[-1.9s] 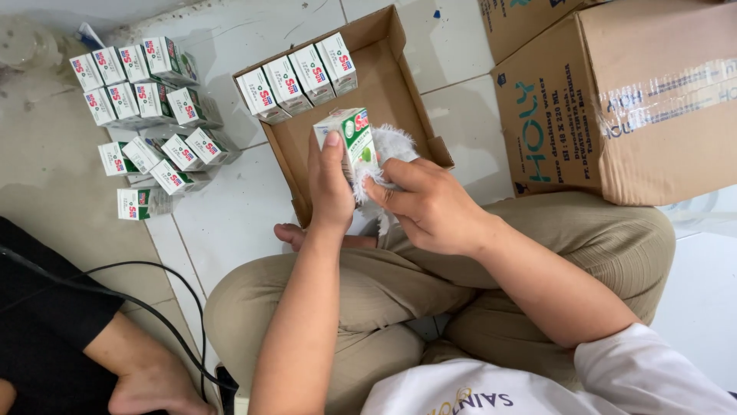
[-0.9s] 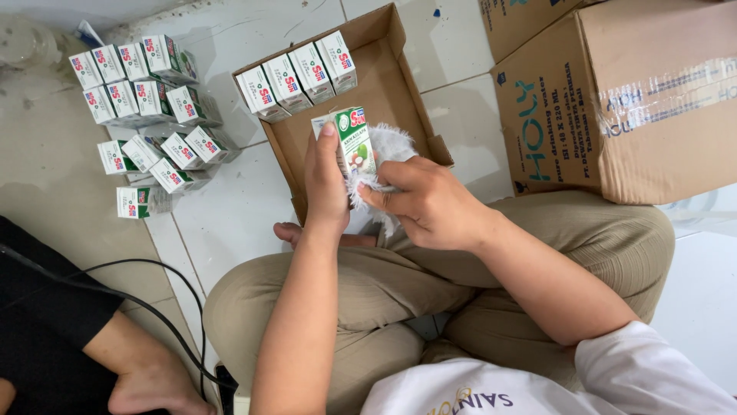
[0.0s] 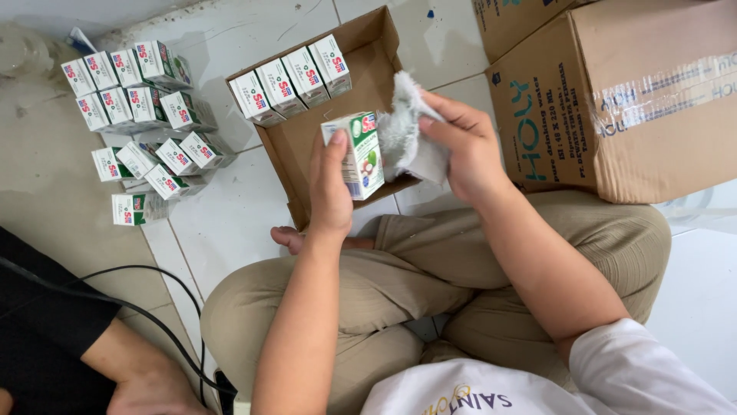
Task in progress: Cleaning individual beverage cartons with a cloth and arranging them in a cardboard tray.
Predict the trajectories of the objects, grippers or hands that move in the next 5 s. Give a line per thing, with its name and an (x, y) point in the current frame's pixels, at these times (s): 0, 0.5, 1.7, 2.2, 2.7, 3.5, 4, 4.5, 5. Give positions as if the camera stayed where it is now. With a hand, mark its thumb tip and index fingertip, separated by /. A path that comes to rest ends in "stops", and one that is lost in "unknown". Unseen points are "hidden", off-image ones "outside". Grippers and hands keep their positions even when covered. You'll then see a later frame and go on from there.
green and white beverage carton: (358, 154) (350, 157) (352, 158) (367, 167) (376, 176) (344, 203) (315, 221) (299, 246) (308, 241)
white cleaning cloth: (411, 133) (423, 132) (397, 155) (409, 179) (413, 186) (372, 217) (333, 220) (328, 236) (340, 219)
left hand: (342, 127)/(360, 127) (327, 132)/(354, 125) (342, 130)/(362, 130) (350, 142)/(371, 132) (368, 149)/(389, 148) (330, 178)/(359, 150) (286, 185)/(331, 175) (264, 206)/(310, 199) (278, 205)/(327, 190)
right hand: (421, 123)/(410, 91) (421, 140)/(423, 95) (376, 188)/(365, 159) (407, 160)/(389, 156) (380, 183)/(402, 92) (344, 155)/(326, 181) (275, 213)/(295, 179) (283, 223)/(283, 184) (322, 177)/(331, 190)

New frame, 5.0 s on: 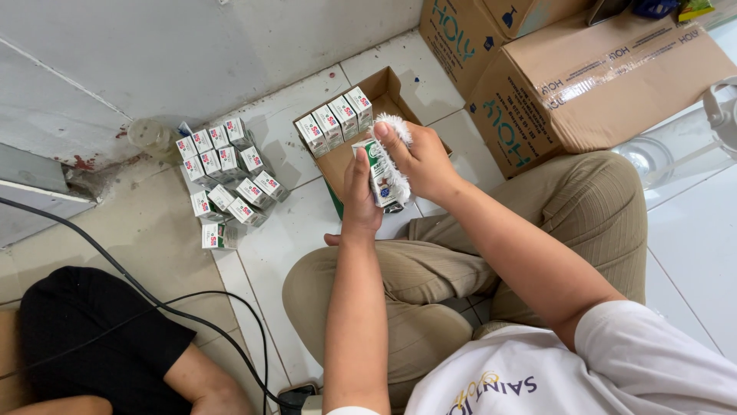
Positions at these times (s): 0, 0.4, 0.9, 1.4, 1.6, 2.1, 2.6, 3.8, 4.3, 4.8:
green and white beverage carton: (377, 175) (363, 180) (375, 173) (391, 167) (406, 162) (423, 151) (408, 141) (351, 131) (353, 140) (356, 139)
white cleaning cloth: (394, 167) (373, 165) (394, 161) (418, 199) (432, 174) (451, 174) (444, 186) (376, 163) (377, 157) (382, 163)
left hand: (358, 144)/(385, 138) (329, 151)/(364, 131) (346, 143)/(379, 132) (351, 147)/(389, 134) (380, 138)/(418, 126) (394, 136)/(428, 117) (379, 124)/(412, 108) (318, 117)/(359, 109) (342, 113)/(358, 123) (325, 126)/(371, 112)
right hand: (381, 130)/(384, 152) (345, 170)/(352, 136) (374, 133)/(379, 153) (388, 194)/(396, 132) (430, 145)/(413, 128) (435, 146)/(414, 120) (410, 175)/(401, 111) (360, 137)/(354, 99) (355, 129)/(363, 109) (358, 155)/(358, 114)

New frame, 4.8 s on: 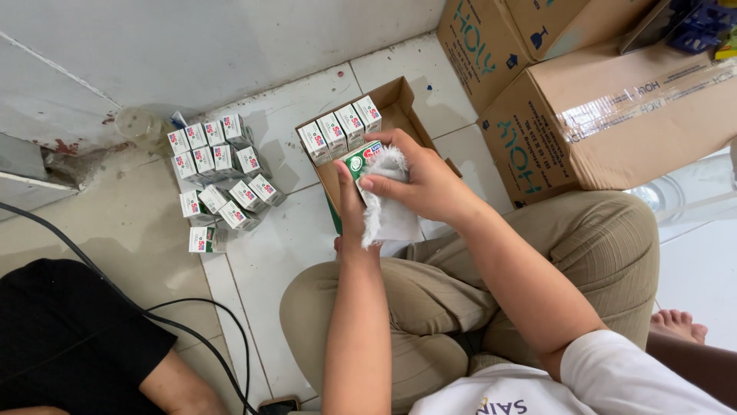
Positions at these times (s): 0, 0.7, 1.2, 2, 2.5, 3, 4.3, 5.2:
green and white beverage carton: (363, 167) (356, 171) (352, 174) (353, 164) (394, 190) (396, 202) hidden hidden
white cleaning cloth: (389, 198) (384, 189) (465, 141) (500, 123) (454, 185) (448, 181) (436, 185) (443, 191)
left hand: (331, 153)/(382, 138) (355, 147)/(387, 137) (311, 166)/(345, 142) (315, 152)/(349, 141) (378, 144)/(399, 133) (375, 153)/(396, 137) (358, 164)/(391, 144) (330, 232)/(328, 150)
right hand: (364, 188)/(368, 142) (371, 148)/(380, 135) (517, 92)/(490, 95) (509, 119)/(488, 90) (390, 135)/(385, 85) (379, 148)/(371, 84) (346, 158)/(341, 129) (335, 216)/(336, 131)

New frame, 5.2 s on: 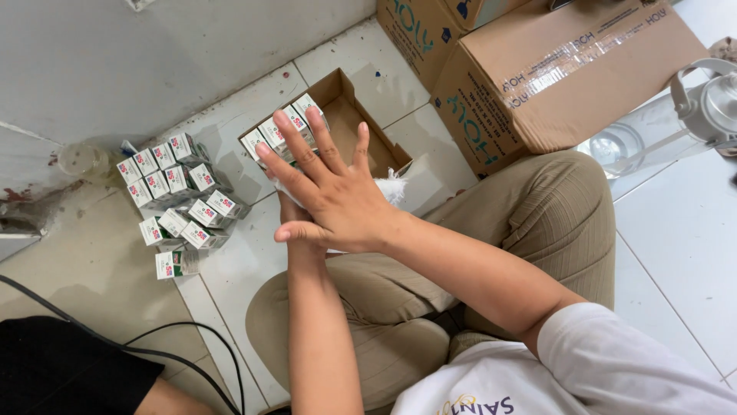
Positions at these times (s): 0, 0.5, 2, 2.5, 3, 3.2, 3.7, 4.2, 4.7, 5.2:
green and white beverage carton: hidden hidden hidden (318, 186) (315, 187) (333, 192) (316, 193) (317, 186) (321, 186) (327, 186)
white cleaning cloth: (386, 193) (386, 197) (330, 220) (344, 212) (350, 236) (363, 207) (354, 221) (357, 230) (362, 223) (366, 227)
left hand: (274, 254)/(257, 170) (272, 250)/(261, 176) (282, 178)/(313, 148) (281, 177)/(313, 147) (279, 181)/(300, 156) (304, 173)/(342, 153) (280, 183)/(311, 155) (272, 169)/(308, 153) (287, 175)/(313, 151) (299, 169)/(331, 148)
right hand: (275, 238)/(260, 148) (273, 239)/(257, 149) (300, 226)/(291, 141) (333, 178)/(311, 176) (346, 202)/(323, 205) (349, 171)/(332, 171) (339, 170)/(317, 173) (341, 182)/(323, 182) (346, 168)/(324, 172) (352, 171)/(334, 169)

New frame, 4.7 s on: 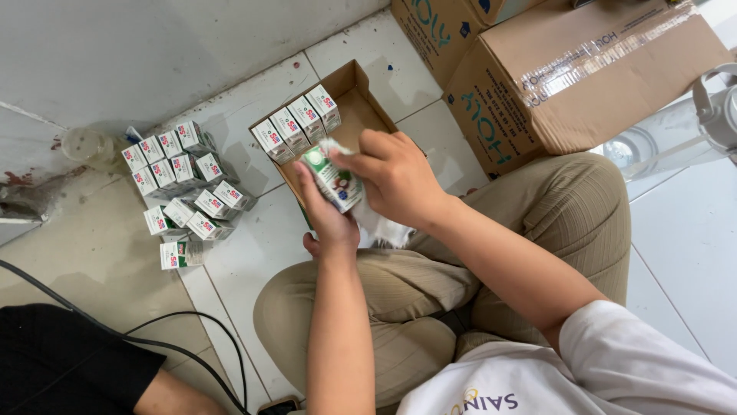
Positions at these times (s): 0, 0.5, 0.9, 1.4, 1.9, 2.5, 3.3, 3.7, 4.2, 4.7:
green and white beverage carton: (333, 176) (340, 176) (337, 178) (341, 178) (350, 174) (345, 181) (359, 179) (352, 179) (356, 179) (358, 186)
white cleaning cloth: (374, 216) (378, 219) (377, 224) (377, 224) (377, 228) (381, 234) (378, 220) (372, 226) (375, 228) (377, 217)
left hand: (300, 163)/(325, 140) (313, 158)/(344, 138) (304, 159)/(331, 137) (305, 163)/(340, 141) (331, 161)/(356, 144) (310, 167)/(333, 152) (335, 167)/(356, 161) (325, 169)/(353, 158) stops
right hand: (360, 158)/(337, 162) (366, 162)/(348, 159) (367, 174)/(350, 172) (373, 166)/(356, 169) (368, 177)/(338, 176) (372, 185)/(359, 187) (390, 197)/(363, 196) (380, 194)/(348, 186) (380, 194)/(351, 188) (377, 185)/(352, 181)

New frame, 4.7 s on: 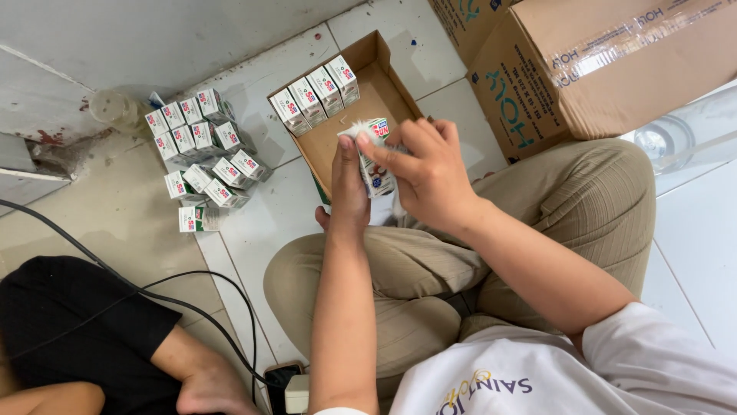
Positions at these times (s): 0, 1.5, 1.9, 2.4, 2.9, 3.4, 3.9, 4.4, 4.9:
green and white beverage carton: (372, 159) (367, 153) (357, 149) (343, 139) (350, 147) (363, 148) (356, 145) (352, 148) (356, 154)
white cleaning cloth: (389, 190) (397, 186) (393, 194) (384, 183) (389, 182) (376, 184) (375, 186) (382, 182) (393, 171)
left hand: (343, 145)/(367, 130) (336, 137)/(375, 130) (324, 132)/(366, 127) (301, 115)/(343, 109) (316, 125)/(356, 122) (343, 131)/(365, 127) (337, 135)/(356, 125) (331, 139)/(351, 118) (323, 133)/(358, 126)
right hand: (391, 158)/(366, 153) (392, 159)/(366, 163) (388, 171)/(366, 177) (384, 156)/(359, 161) (390, 160)/(365, 166) (385, 154)/(355, 147) (382, 158)/(353, 151) (392, 157)/(361, 154) (401, 138)/(367, 136)

